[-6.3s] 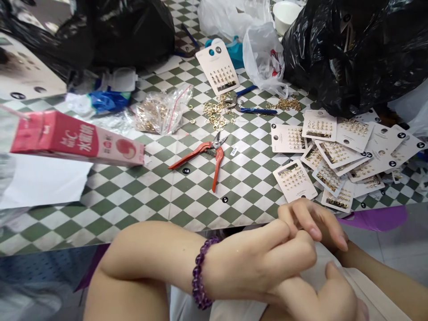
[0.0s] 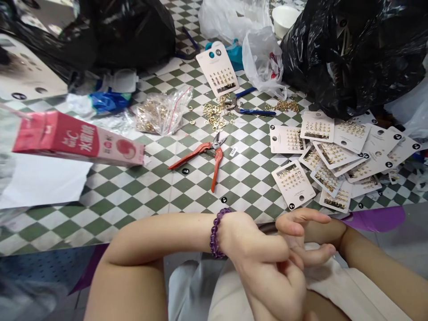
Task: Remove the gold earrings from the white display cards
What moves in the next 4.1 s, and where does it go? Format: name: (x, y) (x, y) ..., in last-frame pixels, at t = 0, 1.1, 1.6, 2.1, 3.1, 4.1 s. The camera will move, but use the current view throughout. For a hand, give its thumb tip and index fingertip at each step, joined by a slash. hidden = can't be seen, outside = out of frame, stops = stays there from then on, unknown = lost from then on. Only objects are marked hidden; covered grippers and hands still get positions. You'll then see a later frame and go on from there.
left hand: (280, 239)/(273, 254) (275, 256)/(265, 259) (288, 289)/(262, 287) unknown
right hand: (323, 223)/(305, 222) (315, 221)/(297, 229) (307, 224)/(284, 247) (316, 230)/(289, 245) (305, 221)/(295, 266) (296, 223)/(281, 236)

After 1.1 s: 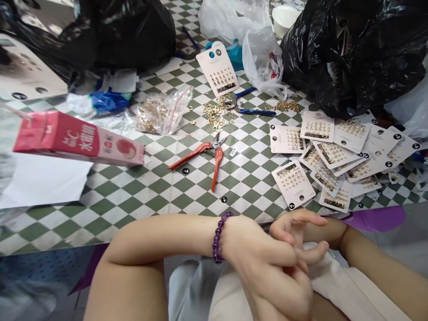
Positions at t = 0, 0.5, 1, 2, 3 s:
left hand: (275, 255)/(265, 258) (288, 289)/(262, 286) unknown
right hand: (315, 220)/(297, 229) (307, 224)/(284, 247) (316, 230)/(289, 244) (305, 220)/(295, 265) (296, 223)/(281, 235)

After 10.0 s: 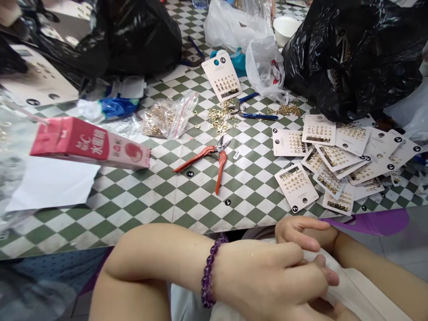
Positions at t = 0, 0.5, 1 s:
left hand: outside/(308, 304) (307, 314)/(295, 317) outside/(283, 313)

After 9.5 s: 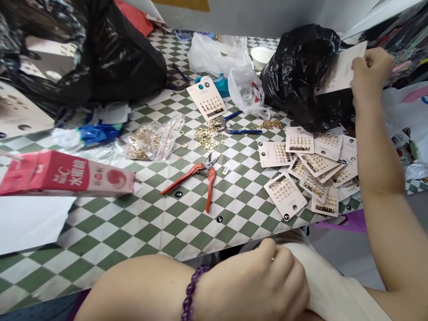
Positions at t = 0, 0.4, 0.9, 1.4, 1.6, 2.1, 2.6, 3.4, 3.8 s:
white display card with gold earrings: (342, 70) (316, 135) (244, 154) (195, 133) (195, 133) (200, 135) (201, 135) (207, 138) (217, 142)
left hand: (298, 290)/(288, 280) (281, 191)/(282, 150) (242, 172)/(251, 174) (203, 155)/(214, 156) (202, 155)/(215, 156) (205, 156)/(216, 158) (206, 156)/(216, 157) (212, 158)/(222, 159) (219, 161)/(230, 163)
right hand: (360, 62)/(349, 61) (323, 117)/(322, 121) (251, 127)/(252, 136) (255, 133)/(252, 134) (257, 133)/(256, 136) (255, 128)/(253, 130) (253, 111)/(247, 110) (257, 134)/(256, 134) (254, 132)/(249, 128)

